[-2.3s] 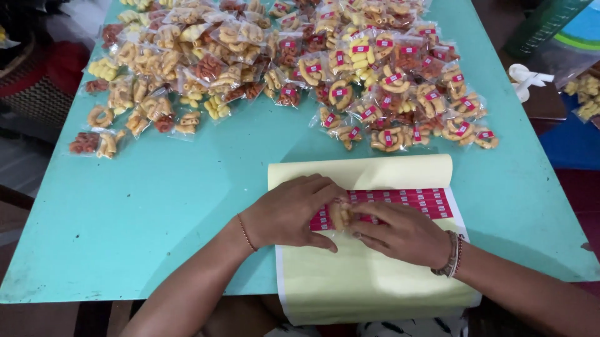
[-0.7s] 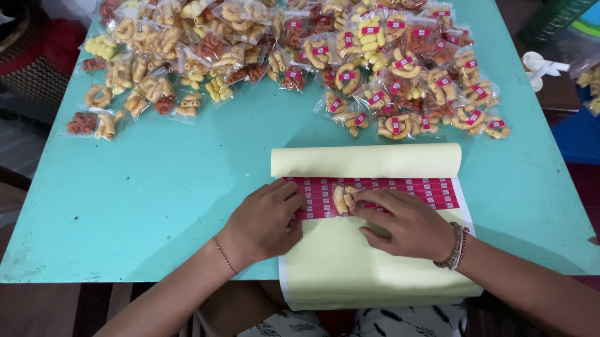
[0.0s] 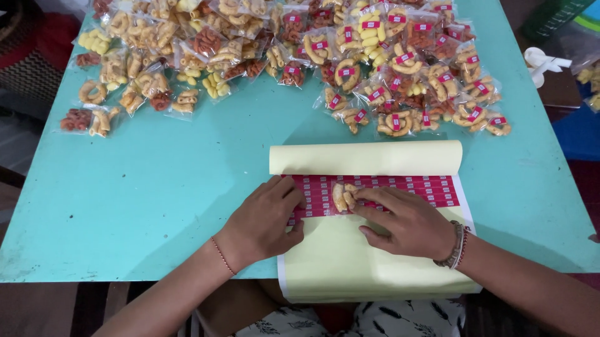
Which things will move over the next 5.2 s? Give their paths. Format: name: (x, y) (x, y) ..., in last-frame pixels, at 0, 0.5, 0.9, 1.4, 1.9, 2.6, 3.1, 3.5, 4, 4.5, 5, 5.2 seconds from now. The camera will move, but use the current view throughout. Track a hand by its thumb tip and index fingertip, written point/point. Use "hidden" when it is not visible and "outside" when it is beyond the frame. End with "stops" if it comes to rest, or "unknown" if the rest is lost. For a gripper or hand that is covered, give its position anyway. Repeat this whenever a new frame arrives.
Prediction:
clear packet of tan snacks: (345, 197) (345, 196) (344, 196) (345, 197) (344, 196) (344, 196) (343, 196) (343, 195) (344, 196) (345, 203) (345, 222) (347, 224)
small red sticker: hidden hidden hidden hidden hidden hidden hidden hidden hidden (279, 204) (329, 208) (333, 215)
left hand: (300, 219)/(298, 207) (294, 219)/(296, 210) (298, 218)/(294, 213) (287, 219)/(289, 233) (282, 215)/(290, 231) (278, 222)/(292, 234) (279, 224)/(294, 237) (280, 220)/(289, 224) (292, 215)/(285, 226) (289, 206)/(286, 214) (327, 218)/(325, 215) (331, 218)/(329, 216)
right hand: (364, 228)/(356, 212) (364, 228)/(358, 212) (364, 228)/(356, 212) (361, 227)/(357, 210) (361, 228)/(356, 209) (361, 228)/(355, 210) (360, 229)/(355, 209) (361, 226)/(354, 209) (364, 227)/(355, 211) (363, 230)/(357, 216) (370, 241)/(362, 231) (365, 229)/(359, 220)

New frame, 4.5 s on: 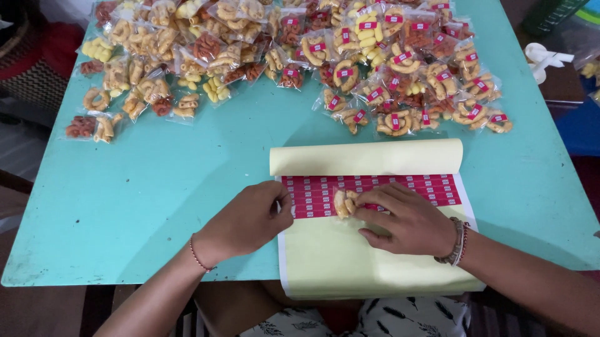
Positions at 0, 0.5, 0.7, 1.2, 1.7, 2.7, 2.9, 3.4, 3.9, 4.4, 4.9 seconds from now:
clear packet of tan snacks: (346, 203) (345, 222) (347, 223) (349, 232) stops
small red sticker: (279, 205) (329, 208) (333, 215) (348, 226) (351, 223) (352, 228) (352, 228) (352, 228) (351, 228) (353, 236) (351, 228)
left hand: (289, 206)/(286, 215) (327, 218)/(325, 215) (331, 218)/(329, 216) (344, 232)/(342, 228) (337, 227)/(345, 219) (346, 231)/(344, 225) (343, 230)/(343, 225) (343, 231)/(344, 226) (330, 252)/(340, 225) (344, 254)/(336, 231) (343, 250)/(340, 231)
right hand: (364, 229)/(358, 216) (370, 240)/(363, 231) (365, 228)/(359, 219) (355, 236)/(355, 224) (357, 228)/(362, 223) (354, 231)/(358, 225) (354, 230)/(358, 225) (353, 230)/(359, 225) (357, 229)/(365, 224) (366, 239)/(366, 234) (366, 229)/(363, 226)

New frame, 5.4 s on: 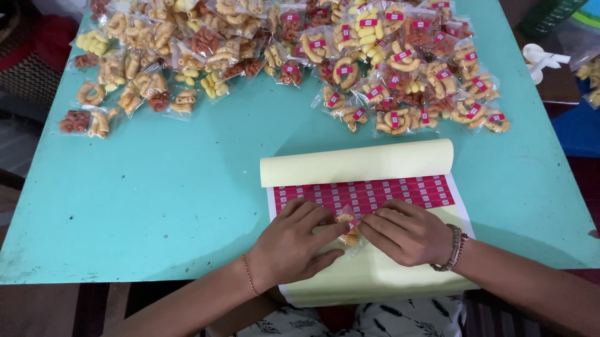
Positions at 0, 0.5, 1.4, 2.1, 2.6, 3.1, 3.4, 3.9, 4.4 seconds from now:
left hand: (344, 248)/(345, 227) (343, 246)/(344, 227) (342, 246)/(342, 228) (343, 246)/(342, 230) (343, 245)/(343, 229) (343, 247)/(342, 232) (342, 246)/(344, 232) (337, 248)/(340, 236) (322, 249)/(336, 236)
right hand: (367, 228)/(362, 225) (365, 229)/(360, 225) (364, 228)/(358, 226) (364, 228)/(355, 225) (369, 224)/(357, 221) (366, 224)/(357, 217) (364, 250)/(356, 225) stops

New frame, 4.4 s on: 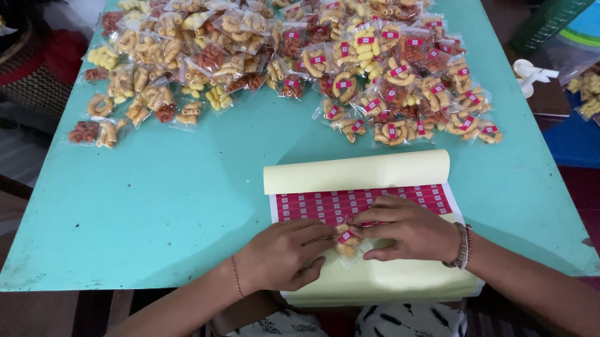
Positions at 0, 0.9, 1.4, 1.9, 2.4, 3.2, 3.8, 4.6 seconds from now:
yellow backing sheet of red stickers: (367, 229) (367, 229) (373, 220) (377, 214) (369, 212) (369, 212) (362, 213) (362, 220)
clear packet of tan snacks: (347, 240) (347, 242) (367, 200) outside outside hidden hidden hidden
clear packet of curved tan snacks: (158, 96) (158, 96) (158, 96) (158, 96) (158, 96) (158, 96) (152, 93) (347, 209)
small red sticker: (344, 237) (344, 238) (368, 198) outside hidden hidden hidden hidden
left hand: (322, 256)/(335, 244) (323, 259)/(337, 245) (325, 257)/(321, 217) (318, 249)/(326, 204) (235, 160)/(237, 147) (180, 129)/(170, 108) (180, 124)/(169, 106) (337, 261)/(344, 233)
right hand: (366, 257)/(352, 234) (360, 263)/(357, 238) (378, 229)/(377, 198) (399, 13)/outside outside (366, 211)/(358, 190) (358, 232)/(351, 194) (377, 208)/(372, 165)

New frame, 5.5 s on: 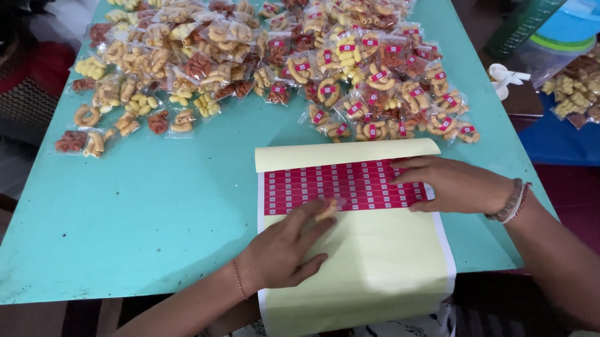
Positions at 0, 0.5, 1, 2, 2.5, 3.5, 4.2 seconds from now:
yellow backing sheet of red stickers: (352, 222) (352, 219) (332, 223) stops
clear packet of curved tan snacks: (328, 209) (326, 209) (301, 213) (293, 214) stops
left hand: (325, 254)/(333, 220) (319, 241)/(320, 210) (303, 246)/(300, 206) (411, 205)/(412, 198) (417, 212)/(411, 200) (407, 205)/(403, 203) (407, 206)/(405, 210)
right hand: (413, 211)/(391, 182) (425, 208)/(393, 180) (406, 214)/(378, 185) (409, 185)/(391, 176) (413, 182)/(393, 177) (417, 182)/(395, 179) (417, 183)/(390, 174)

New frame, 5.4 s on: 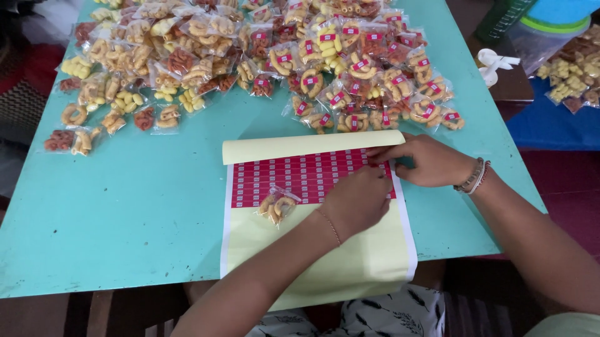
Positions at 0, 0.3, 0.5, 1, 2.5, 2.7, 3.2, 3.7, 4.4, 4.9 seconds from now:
yellow backing sheet of red stickers: (317, 213) (317, 213) (317, 213) (317, 213) (332, 213) stops
clear packet of curved tan snacks: (277, 205) (277, 205) (277, 205) (277, 205) hidden (295, 202) (289, 202) (289, 202) (297, 202) (326, 226)
small red sticker: hidden hidden hidden hidden hidden hidden (324, 242) (331, 242) (331, 216) (329, 231)
left hand: (384, 200)/(379, 194) (386, 202)/(387, 197) (386, 197)/(388, 192) (392, 194)/(394, 197) (311, 185)/(312, 183) (286, 192)/(289, 189) (306, 241)/(314, 256) (318, 241)/(317, 251) (288, 220)/(280, 201) (306, 234)/(314, 225)
right hand: (397, 171)/(371, 164) (398, 172)/(371, 165) (397, 172)/(373, 164) (400, 170)/(370, 165) (381, 194)/(375, 175) (398, 193)/(404, 190) (335, 222)/(320, 228) (335, 231)/(334, 235) (338, 213)/(334, 212) (332, 223)/(333, 225)

